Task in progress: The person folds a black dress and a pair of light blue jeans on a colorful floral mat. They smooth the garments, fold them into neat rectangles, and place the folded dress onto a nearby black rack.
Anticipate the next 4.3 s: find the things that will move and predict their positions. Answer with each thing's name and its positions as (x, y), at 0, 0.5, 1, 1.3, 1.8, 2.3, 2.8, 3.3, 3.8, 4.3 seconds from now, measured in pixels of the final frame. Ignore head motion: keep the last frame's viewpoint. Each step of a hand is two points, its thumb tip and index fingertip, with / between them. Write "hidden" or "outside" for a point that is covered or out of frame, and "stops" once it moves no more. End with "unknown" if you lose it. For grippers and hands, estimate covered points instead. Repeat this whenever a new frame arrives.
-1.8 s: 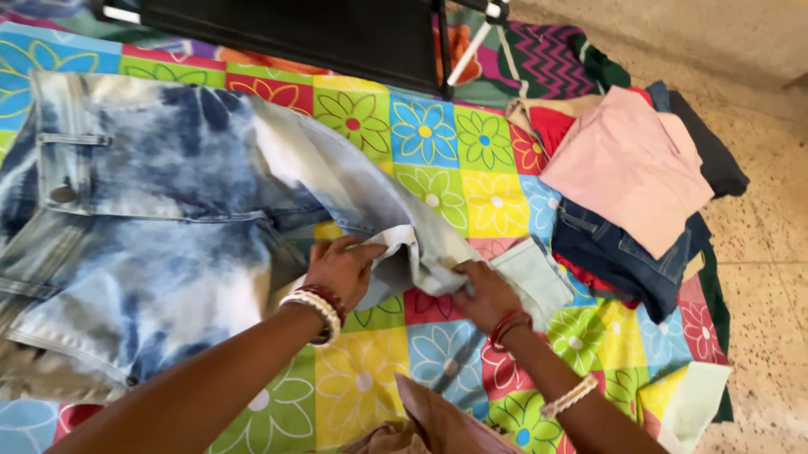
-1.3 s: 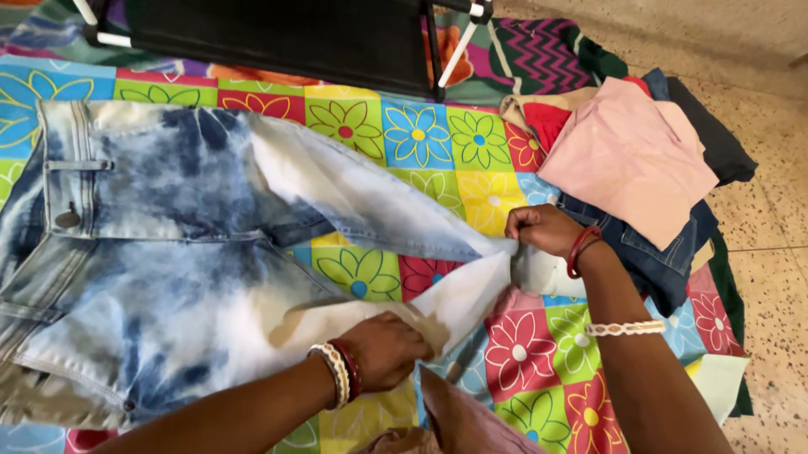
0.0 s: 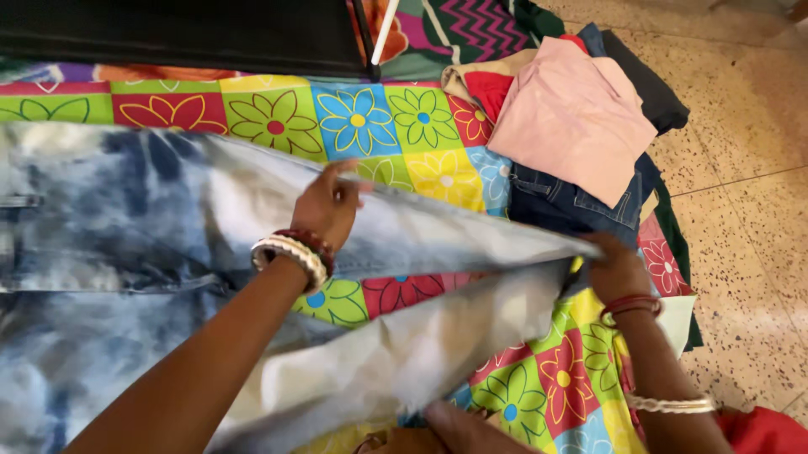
light blue bleached jeans: (227, 280) (226, 271) (242, 286) (245, 304) (246, 297) (197, 254) (197, 259) (175, 274) (206, 254) (175, 262)
left hand: (350, 190)/(350, 170) (289, 258)/(287, 226) (268, 261)/(267, 225) (143, 245)/(115, 209) (114, 276)/(98, 233) outside (173, 251)/(153, 223) (324, 259)/(324, 212) (333, 235)/(346, 192) (365, 275)/(369, 234)
right hand: (588, 256)/(578, 233) (623, 218)/(609, 211) (468, 234)/(464, 204) (392, 263)/(384, 218) (298, 273)/(261, 250) (290, 232)/(235, 210) (450, 255)/(437, 220) (531, 213)/(544, 230) (579, 179)/(578, 176) (515, 215)/(521, 195)

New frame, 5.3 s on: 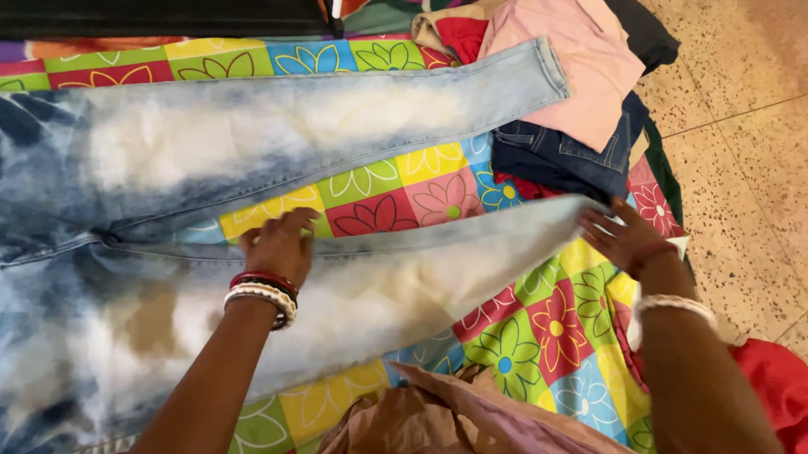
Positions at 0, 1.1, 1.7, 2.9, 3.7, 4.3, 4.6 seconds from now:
left hand: (309, 240)/(312, 219) (352, 307)/(352, 266) (197, 339)/(170, 287) outside outside outside (38, 302)/outside
right hand: (614, 211)/(601, 209) (450, 259)/(446, 228) (342, 330)/(313, 291) (102, 369)/(47, 327) (37, 340)/outside (49, 311)/(23, 265) (55, 316)/(20, 267)

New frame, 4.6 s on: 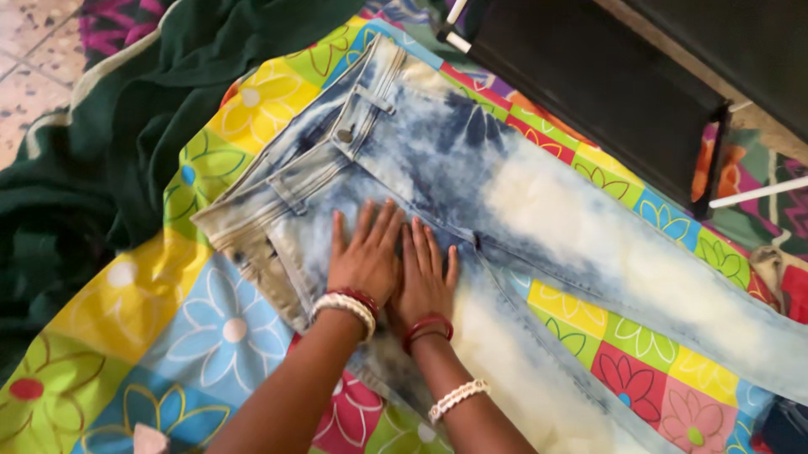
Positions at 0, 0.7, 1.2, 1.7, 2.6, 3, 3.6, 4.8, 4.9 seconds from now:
left hand: (392, 250)/(396, 208) (383, 254)/(385, 213) (305, 244)/(306, 202) (295, 245)/(294, 200) (294, 238)/(296, 196) (291, 240)/(292, 195) (386, 332)/(388, 290) (477, 337)/(479, 307) (474, 341)/(479, 307)
right hand: (397, 267)/(407, 225) (396, 274)/(402, 234) (374, 339)/(374, 294) (309, 278)/(304, 230) (314, 329)/(313, 284) (358, 333)/(349, 291) (454, 359)/(472, 318) (537, 348)/(565, 315) (514, 339)/(543, 305)

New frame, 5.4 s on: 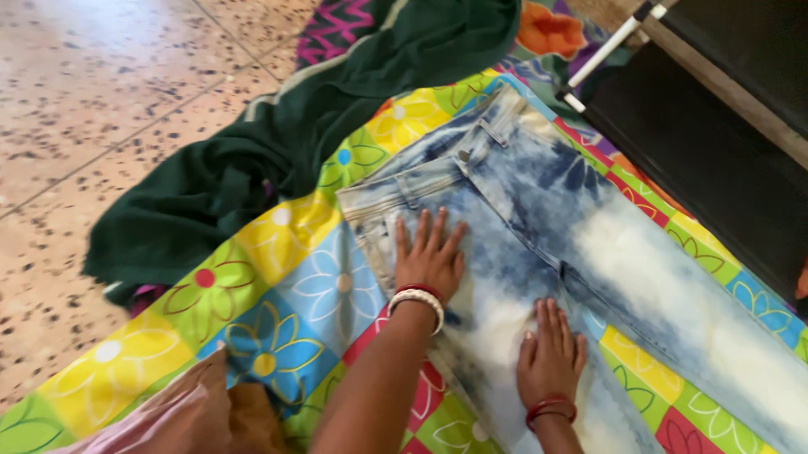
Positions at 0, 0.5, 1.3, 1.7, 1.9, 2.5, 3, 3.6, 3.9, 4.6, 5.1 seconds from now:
left hand: (459, 257)/(461, 223) (445, 239)/(456, 203) (472, 333)/(497, 303) (452, 298)/(469, 268) (434, 244)/(442, 211) (491, 285)/(511, 259) (475, 300)/(493, 270) (463, 315)/(483, 282) (494, 387)/(524, 360) (492, 366)/(519, 332) (475, 321)/(502, 288)
right hand: (530, 335)/(542, 301) (512, 314)/(526, 284) (501, 372)/(533, 355) (580, 435)/(615, 421) (617, 446)/(658, 450) (604, 414)/(636, 400) (483, 368)/(511, 341) (580, 453)/(622, 450) (488, 395)/(521, 371) (530, 408)/(570, 398) outside

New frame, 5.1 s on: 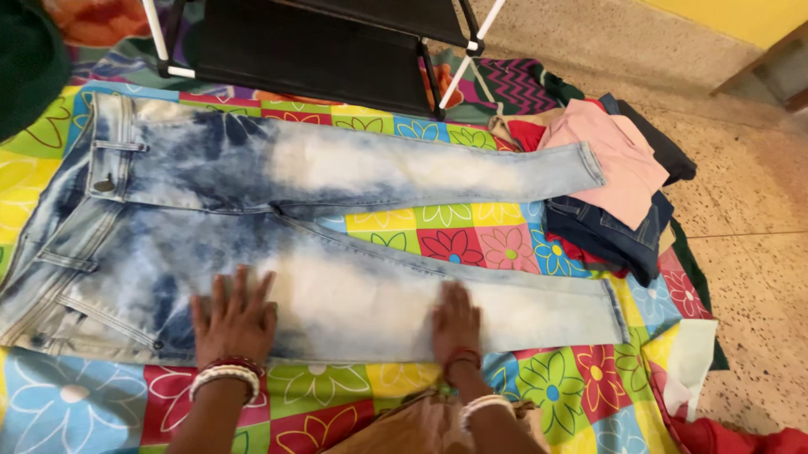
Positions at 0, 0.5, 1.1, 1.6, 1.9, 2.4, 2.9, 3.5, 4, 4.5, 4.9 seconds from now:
left hand: (273, 303)/(271, 263) (321, 319)/(321, 282) (253, 299)/(240, 264) (309, 304)/(307, 269) (275, 297)/(274, 263) (302, 329)/(289, 292) (355, 181)/(338, 166) (385, 68)/(374, 33) (334, 168)/(318, 114) (323, 193)/(305, 162) (344, 264)/(335, 241)
right hand: (437, 307)/(447, 281) (355, 330)/(360, 296) (422, 305)/(440, 280) (342, 306)/(345, 270) (414, 295)/(426, 265) (400, 323)/(420, 293) (400, 201)/(404, 188) (385, 153)/(388, 134) (403, 146)/(402, 110) (475, 170)/(472, 148) (427, 233)/(425, 221)

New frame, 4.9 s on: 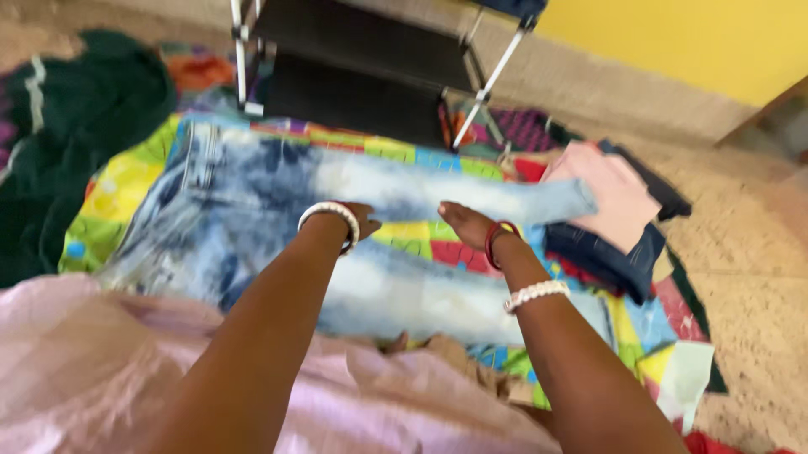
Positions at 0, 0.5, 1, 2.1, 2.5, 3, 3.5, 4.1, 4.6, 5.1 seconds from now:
light blue bleached jeans: (300, 212) (300, 212) (300, 212) (300, 212) (300, 212) (300, 212) (300, 212) (324, 201) (320, 197) (315, 171)
left hand: (378, 226)/(371, 212) (332, 290)/(329, 282) (375, 248)/(374, 247) (337, 262)/(341, 240) (309, 251)/(307, 224) (311, 309)/(315, 267) (303, 294)/(316, 262) (300, 313)/(315, 281) (296, 247)/(301, 242) (264, 182)/(268, 175)
right hand: (444, 212)/(444, 206) (382, 268)/(382, 260) (409, 258)/(405, 250) (380, 274)/(383, 249) (386, 269)/(390, 246) (391, 294)/(388, 265) (321, 326)/(321, 285) (338, 291)/(336, 283) (400, 249)/(398, 241) (425, 178)/(410, 176)

